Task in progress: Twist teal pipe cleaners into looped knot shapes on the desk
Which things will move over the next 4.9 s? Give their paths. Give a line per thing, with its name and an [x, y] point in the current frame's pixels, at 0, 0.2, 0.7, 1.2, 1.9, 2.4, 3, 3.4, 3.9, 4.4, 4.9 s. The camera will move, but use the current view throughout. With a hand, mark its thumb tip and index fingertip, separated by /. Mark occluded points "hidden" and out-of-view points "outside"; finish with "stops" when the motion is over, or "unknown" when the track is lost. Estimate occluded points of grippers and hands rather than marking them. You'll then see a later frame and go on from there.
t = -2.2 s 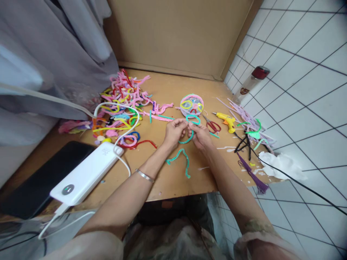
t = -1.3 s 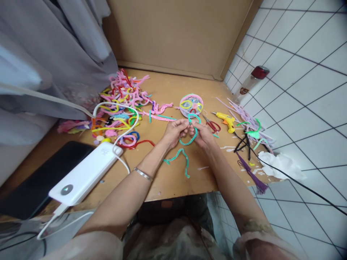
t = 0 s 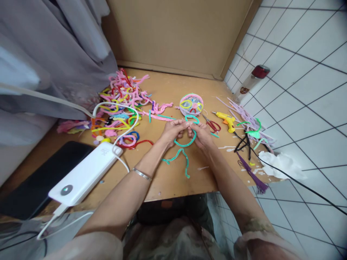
teal pipe cleaner: [192, 123] [191, 122] [192, 122] [191, 121] [185, 121] [196, 130] [195, 119] stops
left hand: [194, 124]/[187, 126] [193, 123]/[186, 128] [191, 120]/[188, 125] [188, 124]/[186, 126] [180, 125]/[179, 126] [192, 134]/[191, 136] [191, 123]/[188, 126] [190, 120]/[187, 124] [189, 120]/[186, 124] [191, 119]/[189, 116] [190, 116]/[188, 120]
right hand: [185, 121]/[190, 125] [185, 123]/[189, 126] [189, 121]/[191, 122] [186, 122]/[189, 123] [189, 122]/[186, 127] [196, 120]/[196, 121] [191, 123]/[188, 118] [188, 121]/[187, 121] [189, 119]/[191, 124] [188, 120]/[189, 125] [185, 122]/[186, 123]

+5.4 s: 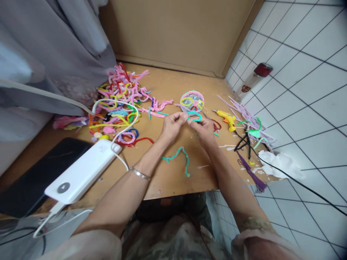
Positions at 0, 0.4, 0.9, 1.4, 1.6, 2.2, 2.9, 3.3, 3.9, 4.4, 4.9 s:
teal pipe cleaner: [194, 116] [192, 117] [192, 115] [180, 111] [182, 112] [200, 130] [199, 121] [198, 124] [200, 125] [200, 123] [198, 120]
left hand: [191, 114]/[186, 121] [193, 116]/[187, 124] [192, 116]/[187, 121] [179, 107]/[176, 117] [179, 110]/[177, 119] [198, 131]/[190, 138] [201, 123]/[191, 130] [199, 124]/[188, 132] [201, 124]/[189, 132] [200, 122]/[189, 128] [198, 120]/[191, 126]
right hand: [186, 120]/[187, 122] [186, 120]/[186, 122] [187, 119]/[189, 126] [185, 126]/[183, 123] [188, 123]/[185, 124] [202, 112]/[201, 114] [194, 117]/[194, 114] [200, 116]/[194, 114] [197, 117]/[197, 118] [195, 118]/[196, 117] [193, 118]/[192, 117]

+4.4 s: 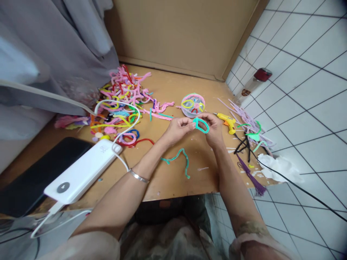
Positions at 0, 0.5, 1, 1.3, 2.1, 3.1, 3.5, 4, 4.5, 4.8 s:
teal pipe cleaner: [201, 125] [198, 122] [196, 118] [197, 118] [196, 120] [191, 116] [191, 117] [189, 118] [194, 121] [197, 118]
left hand: [201, 125]/[190, 130] [199, 122]/[191, 128] [197, 119]/[189, 126] [197, 119]/[188, 129] [196, 120]/[194, 117] [188, 112]/[185, 116] [189, 113]/[184, 117] [190, 113]/[184, 118] [194, 117]/[187, 120] [193, 108]/[190, 116]
right hand: [195, 120]/[197, 119] [193, 121]/[193, 119] [192, 122]/[189, 119] [192, 122]/[191, 119] [191, 122]/[191, 120] [186, 123]/[188, 124] [188, 124]/[189, 125] [187, 125]/[187, 128] [186, 123]/[187, 128] [190, 120]/[190, 124]

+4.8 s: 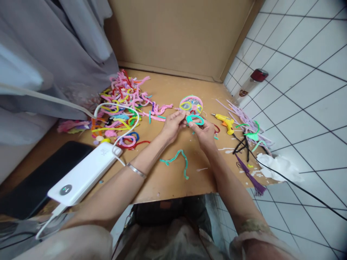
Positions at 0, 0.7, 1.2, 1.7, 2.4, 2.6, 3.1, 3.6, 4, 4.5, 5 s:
teal pipe cleaner: [195, 120] [188, 118] [187, 118] [182, 116] [185, 121] [189, 127] stops
left hand: [191, 110]/[188, 118] [187, 117]/[181, 126] [189, 119]/[182, 128] [185, 116]/[178, 126] [189, 122]/[178, 130] [192, 129]/[181, 135] [194, 130]/[183, 136] [195, 132]/[187, 135] [194, 130]/[187, 135] [195, 132]/[186, 135] [196, 132]/[188, 133]
right hand: [188, 122]/[188, 126] [185, 123]/[187, 129] [185, 123]/[187, 128] [185, 127]/[181, 127] [188, 125]/[186, 128] [192, 122]/[191, 126] stops

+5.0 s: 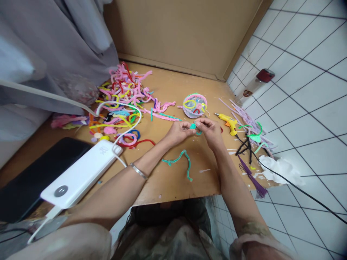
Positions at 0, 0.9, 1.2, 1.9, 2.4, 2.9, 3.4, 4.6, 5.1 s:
left hand: [200, 132]/[192, 133] [194, 127]/[189, 132] [195, 128]/[194, 129] [196, 127]/[194, 128] [196, 126]/[192, 129] [195, 127]/[192, 130] [195, 127]/[193, 130] [196, 125]/[190, 131] [196, 124]/[190, 130]

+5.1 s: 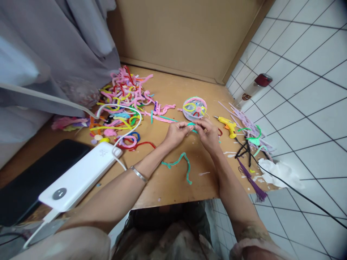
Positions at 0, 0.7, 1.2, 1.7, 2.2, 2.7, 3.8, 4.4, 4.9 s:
teal pipe cleaner: [192, 126] [193, 129] [192, 127] [191, 125] [190, 126] [190, 125] [184, 117] stops
teal pipe cleaner: [184, 154] [184, 154] [184, 154] [184, 154] [184, 154] [184, 154] [203, 128] [202, 127] [201, 133]
left hand: [196, 126]/[190, 132] [198, 130]/[191, 135] [196, 128]/[191, 131] [190, 118]/[188, 126] [191, 118]/[187, 127] [190, 120]/[186, 125] [183, 115]/[181, 118] [186, 118]/[184, 118] [184, 119]/[181, 119]
right hand: [195, 125]/[191, 124] [195, 125]/[195, 130] [196, 122]/[194, 127] [196, 122]/[196, 127] [196, 124]/[194, 127] [196, 124]/[195, 122] [200, 123]/[198, 127] [200, 122]/[198, 122] [199, 130]/[197, 133]

